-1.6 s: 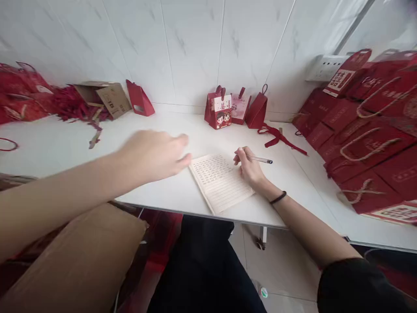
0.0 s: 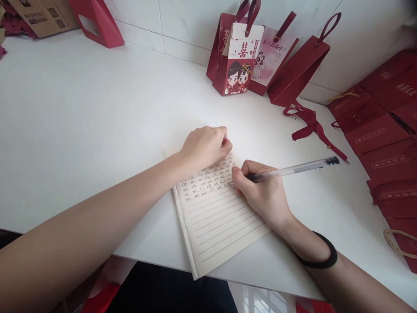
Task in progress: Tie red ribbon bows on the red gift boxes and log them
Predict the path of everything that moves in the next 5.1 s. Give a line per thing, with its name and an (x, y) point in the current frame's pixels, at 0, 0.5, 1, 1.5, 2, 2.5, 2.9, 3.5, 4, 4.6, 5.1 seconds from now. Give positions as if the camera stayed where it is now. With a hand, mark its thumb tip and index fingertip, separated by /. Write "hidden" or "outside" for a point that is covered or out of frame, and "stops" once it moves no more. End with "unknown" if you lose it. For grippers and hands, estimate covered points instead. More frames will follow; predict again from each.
clear pen with black grip: (287, 171) (286, 170) (301, 163) (289, 162) (259, 166) (222, 109) (234, 127) (268, 142) (318, 133) (273, 136) (264, 133)
left hand: (224, 143)/(221, 146) (224, 143)/(221, 147) (226, 143)/(221, 149) (224, 147)/(222, 150) (260, 183)/(242, 184) (232, 121)/(228, 135) (227, 142)/(226, 144) (238, 155)/(236, 157) (208, 128)/(213, 130) (213, 88)/(227, 57) (237, 50)/(240, 52)
right hand: (235, 170)/(245, 188) (236, 170)/(247, 189) (253, 156)/(265, 176) (263, 138)/(259, 139) (263, 152)/(264, 123) (257, 148)/(273, 118) (250, 148)/(245, 140) (264, 143)/(253, 145) (316, 125)/(298, 130) (286, 129)/(287, 115) (271, 134)/(263, 131)

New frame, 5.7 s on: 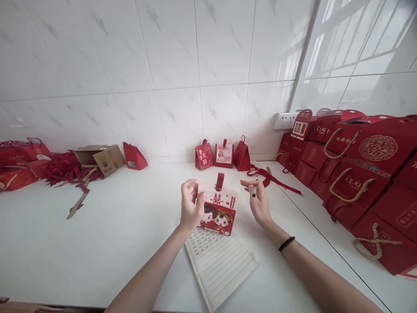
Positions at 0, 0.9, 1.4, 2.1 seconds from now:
clear pen with black grip: (255, 190) (234, 202) (236, 206) (237, 206)
red and white gift box with cartoon couple: (218, 211) (215, 219) (214, 223) (216, 224)
left hand: (203, 190)/(195, 181) (202, 192)/(203, 196) (210, 199)/(217, 196) (210, 201)/(218, 191)
right hand: (250, 182)/(249, 186) (218, 197)/(229, 202) (220, 202)/(228, 206) (219, 201)/(228, 205)

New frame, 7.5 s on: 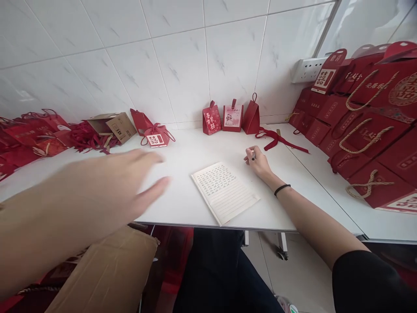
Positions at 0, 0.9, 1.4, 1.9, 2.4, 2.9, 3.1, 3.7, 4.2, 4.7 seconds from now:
clear pen with black grip: (253, 156) (257, 176) (247, 171) (248, 171) (248, 171) (254, 164) (259, 163) (246, 133) (246, 116) (249, 112)
right hand: (247, 149)/(246, 153) (231, 167)/(234, 170) (225, 177)/(235, 181) (227, 178)/(237, 179) (229, 178)/(238, 179) (231, 165)/(240, 171) (237, 153)/(238, 159) (243, 126)/(245, 124) (246, 111)/(248, 108) (253, 108)/(251, 107)

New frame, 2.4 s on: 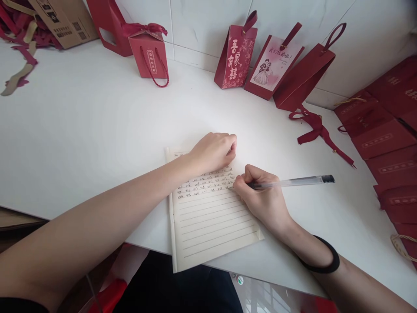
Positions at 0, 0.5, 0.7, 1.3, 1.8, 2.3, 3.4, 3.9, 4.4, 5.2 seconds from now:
clear pen with black grip: (285, 183) (304, 175) (306, 173) (288, 105) (296, 73) (307, 67) (326, 169) (339, 197) (400, 250) (397, 250)
plain red triangular gift box with ribbon loop: (304, 79) (304, 79) (304, 79) (304, 79) (290, 78) (294, 82) (263, 151) (266, 189) (271, 199) (269, 197)
left hand: (229, 150)/(230, 156) (230, 151)/(230, 156) (229, 151)/(229, 156) (225, 151)/(226, 155) (220, 147)/(223, 150) (220, 147)/(222, 152) (253, 130)/(248, 107) (297, 148)/(293, 143) (297, 149)/(329, 148) (291, 148)/(340, 129)
right hand: (239, 179)/(258, 188) (254, 159)/(265, 174) (274, 141)/(264, 149) (293, 88)/(296, 86) (304, 62)/(308, 58) (321, 60)/(317, 56) (328, 137)/(342, 157) (337, 147)/(377, 164) (337, 156)/(369, 176) (336, 154)/(371, 173)

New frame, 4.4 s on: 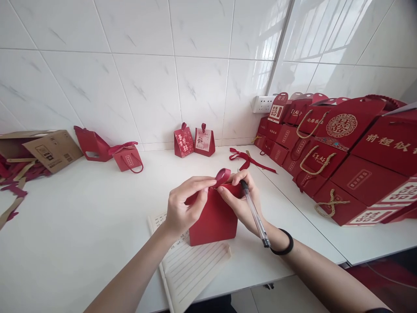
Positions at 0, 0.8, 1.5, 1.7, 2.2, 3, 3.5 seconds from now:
clear pen with black grip: (254, 211) (255, 212) (255, 210) (255, 210) (263, 208) (259, 211) (275, 199)
left hand: (208, 189)/(215, 185) (209, 189)/(216, 178) (209, 189)/(217, 176) (209, 189)/(218, 176) (209, 189)/(217, 176) (207, 189)/(217, 176) (209, 204)/(209, 186)
right hand: (221, 186)/(236, 188) (221, 185)/(236, 187) (221, 187)/(237, 186) (221, 187)/(237, 187) (222, 185)/(237, 187) (222, 188)/(237, 187) (252, 168)/(241, 173)

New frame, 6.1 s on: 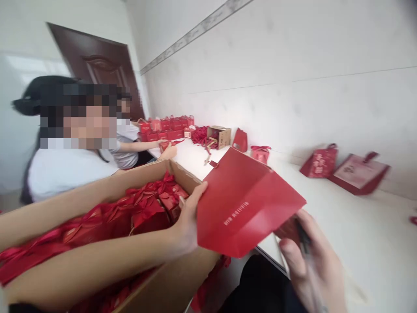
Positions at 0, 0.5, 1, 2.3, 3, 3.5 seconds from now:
clear pen with black grip: (311, 265) outside (289, 308) (279, 279) (273, 259) (293, 299)
plain red triangular gift box with ribbon loop: (244, 202) (283, 233) (266, 228) (266, 222) (267, 209) (265, 217)
right hand: (280, 235)/(282, 207) (305, 235)/(297, 221) (278, 238)/(286, 210) (270, 232)/(292, 202) (268, 225)/(298, 198) (271, 243)/(294, 200)

